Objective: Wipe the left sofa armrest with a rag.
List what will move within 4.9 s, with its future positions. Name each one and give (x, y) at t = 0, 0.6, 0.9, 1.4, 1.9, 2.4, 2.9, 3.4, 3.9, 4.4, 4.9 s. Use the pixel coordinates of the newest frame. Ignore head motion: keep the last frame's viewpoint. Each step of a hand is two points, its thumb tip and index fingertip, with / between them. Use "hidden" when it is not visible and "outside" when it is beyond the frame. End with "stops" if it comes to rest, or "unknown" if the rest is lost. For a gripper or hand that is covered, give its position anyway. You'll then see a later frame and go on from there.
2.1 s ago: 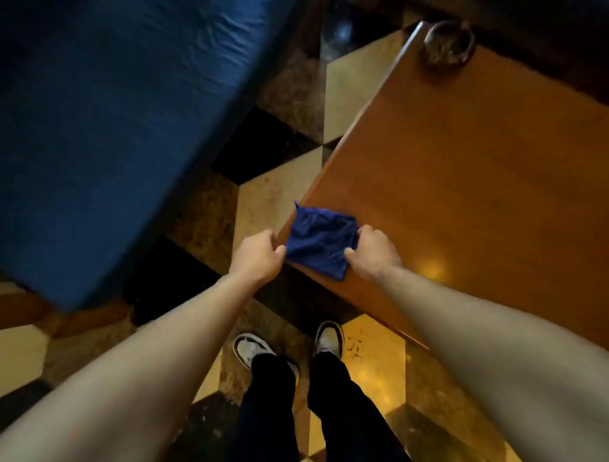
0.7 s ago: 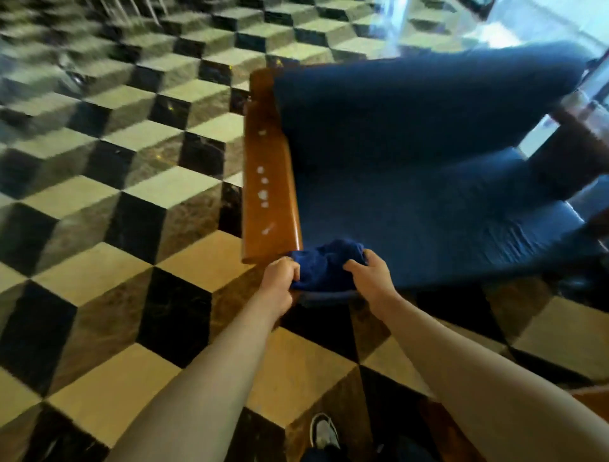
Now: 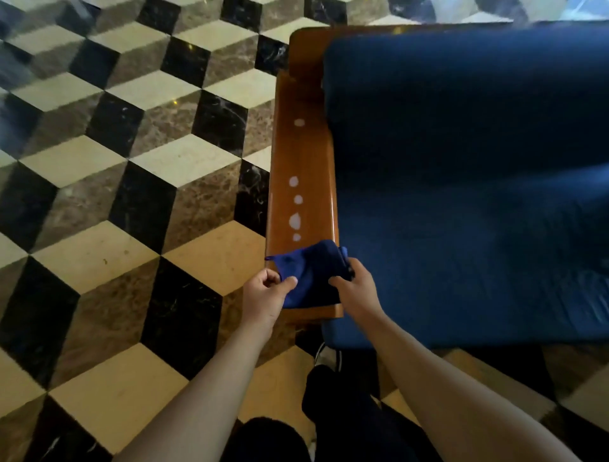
blue rag: (311, 273) (312, 267) (336, 266) (277, 273) (277, 268) (314, 190) (317, 244) (338, 156) (288, 150) (287, 157) (303, 138)
left hand: (296, 284)/(283, 292) (271, 258)/(265, 266) (256, 247)/(260, 261) (251, 235)/(255, 250) (248, 214)/(261, 232) (265, 192)/(276, 209) (263, 175)/(269, 191) (265, 151)/(277, 170) (264, 136)/(277, 152) (268, 118)/(279, 131) (271, 116)/(280, 132)
right hand: (333, 283)/(335, 271) (301, 256)/(341, 254) (331, 254)/(329, 262) (260, 287)/(271, 253) (258, 286)/(272, 251) (300, 185)/(339, 185) (302, 243)/(341, 233) (332, 144)/(341, 167) (273, 164)/(286, 134) (276, 155)/(309, 145) (299, 133)/(315, 132)

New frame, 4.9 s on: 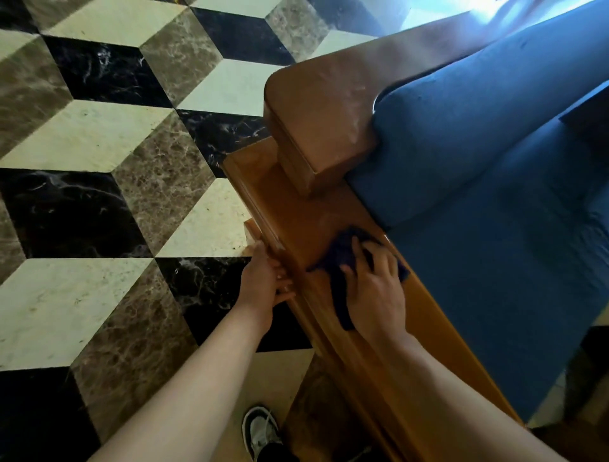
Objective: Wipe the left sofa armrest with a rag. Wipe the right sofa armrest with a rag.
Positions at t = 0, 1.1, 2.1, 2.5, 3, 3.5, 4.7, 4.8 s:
blue rag: (349, 262) (297, 245) outside outside outside outside outside outside
left hand: (259, 241)/(287, 259) (255, 252)/(285, 260) outside outside outside outside outside outside
right hand: (344, 262)/(357, 240) (292, 275)/(294, 230) outside outside outside outside outside outside

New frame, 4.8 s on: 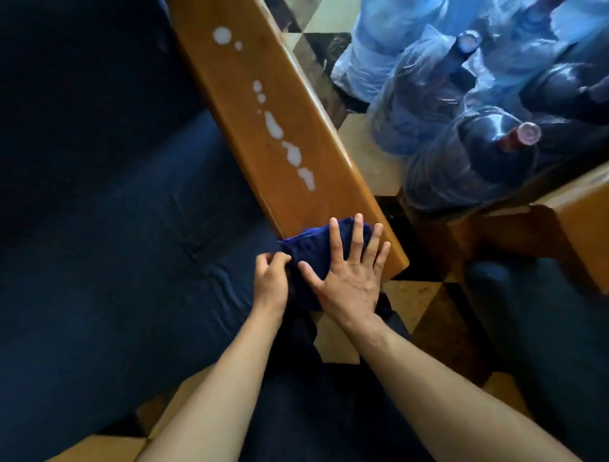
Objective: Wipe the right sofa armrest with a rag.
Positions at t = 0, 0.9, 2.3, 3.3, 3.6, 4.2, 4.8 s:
blue rag: (324, 255) (324, 205) (271, 157) outside (227, 26) (226, 62) (213, 129)
left hand: (288, 256)/(285, 259) (247, 222)/(261, 232) (207, 141)/(231, 149) (174, 85)/(200, 98) (169, 83)/(198, 98) (189, 126)/(226, 138) (224, 197)/(257, 208)
right hand: (302, 265)/(334, 223) (303, 212)/(338, 150) (249, 163)/(285, 99) outside (220, 27)/outside (232, 64)/(223, 51) (209, 129)/(216, 116)

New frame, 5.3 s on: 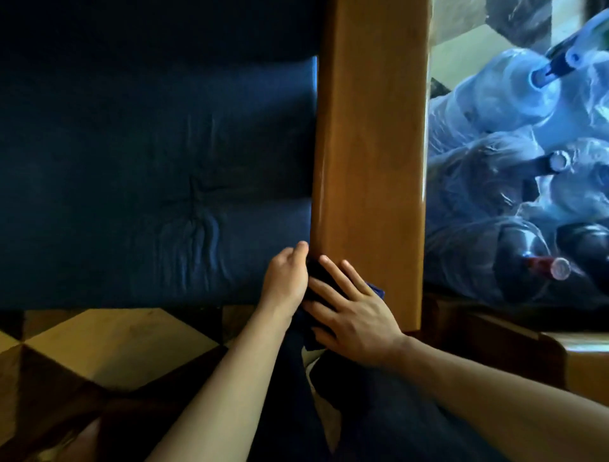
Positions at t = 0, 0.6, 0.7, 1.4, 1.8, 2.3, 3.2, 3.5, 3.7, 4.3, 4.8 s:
blue rag: (371, 291) (487, 340) (544, 368) outside (586, 373) (562, 350) outside outside outside outside outside
left hand: (302, 244)/(311, 258) (469, 339)/(461, 348) (536, 366)/(528, 374) (592, 335)/(571, 318) (556, 301)/(551, 319) (554, 280)/(537, 294) outside outside outside outside outside
right hand: (319, 328)/(304, 301) (495, 351)/(485, 342) (547, 378)/(537, 363) outside (576, 363)/(585, 346) (540, 345)/(530, 340) outside outside outside outside outside

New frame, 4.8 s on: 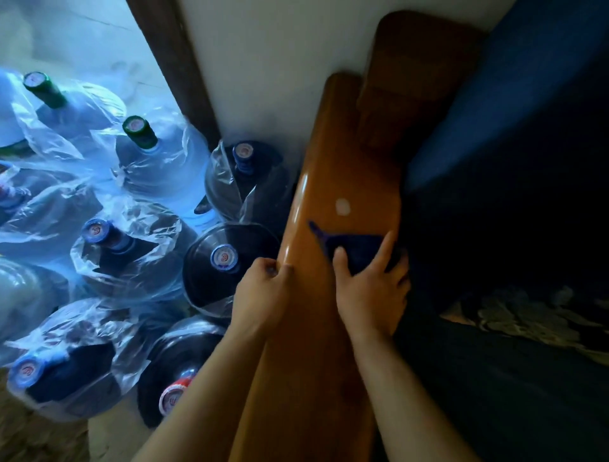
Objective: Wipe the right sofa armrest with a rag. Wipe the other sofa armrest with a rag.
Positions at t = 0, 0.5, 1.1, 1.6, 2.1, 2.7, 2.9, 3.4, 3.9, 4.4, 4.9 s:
blue rag: (360, 252) (318, 180) (299, 306) (256, 448) outside outside outside outside hidden outside outside
left hand: (286, 261)/(282, 262) (287, 251)/(284, 250) (234, 322)/(260, 337) (164, 461)/outside outside outside outside outside unknown
right hand: (337, 242)/(386, 227) (308, 188)/(315, 158) (288, 328)/(273, 292) outside/(230, 440) outside outside outside unknown

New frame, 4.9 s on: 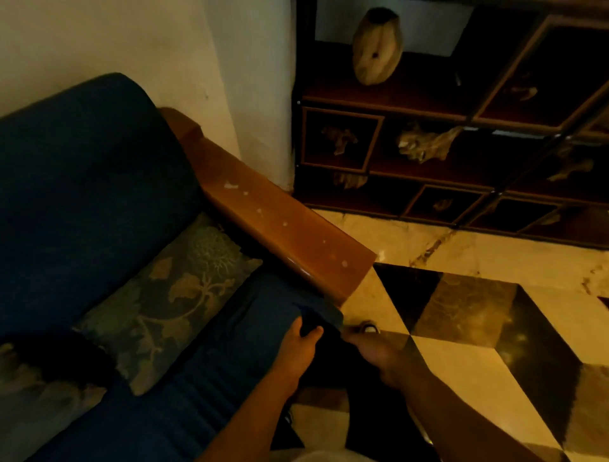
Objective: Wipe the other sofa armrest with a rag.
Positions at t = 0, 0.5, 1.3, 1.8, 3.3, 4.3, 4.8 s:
blue rag: (328, 352) (340, 276) (284, 243) (310, 228) (250, 168) (219, 153) (212, 167)
left hand: (321, 328)/(312, 318) (320, 287)/(318, 290) (259, 274)/(270, 275) (274, 262)/(284, 270) (226, 234)/(236, 239) (229, 225)/(240, 233) (226, 231)/(242, 229)
right hand: (342, 338)/(339, 345) (353, 266)/(346, 255) (281, 270)/(265, 255) (304, 232)/(307, 212) (240, 162)/(240, 169) (216, 150)/(217, 144) (203, 172)/(202, 160)

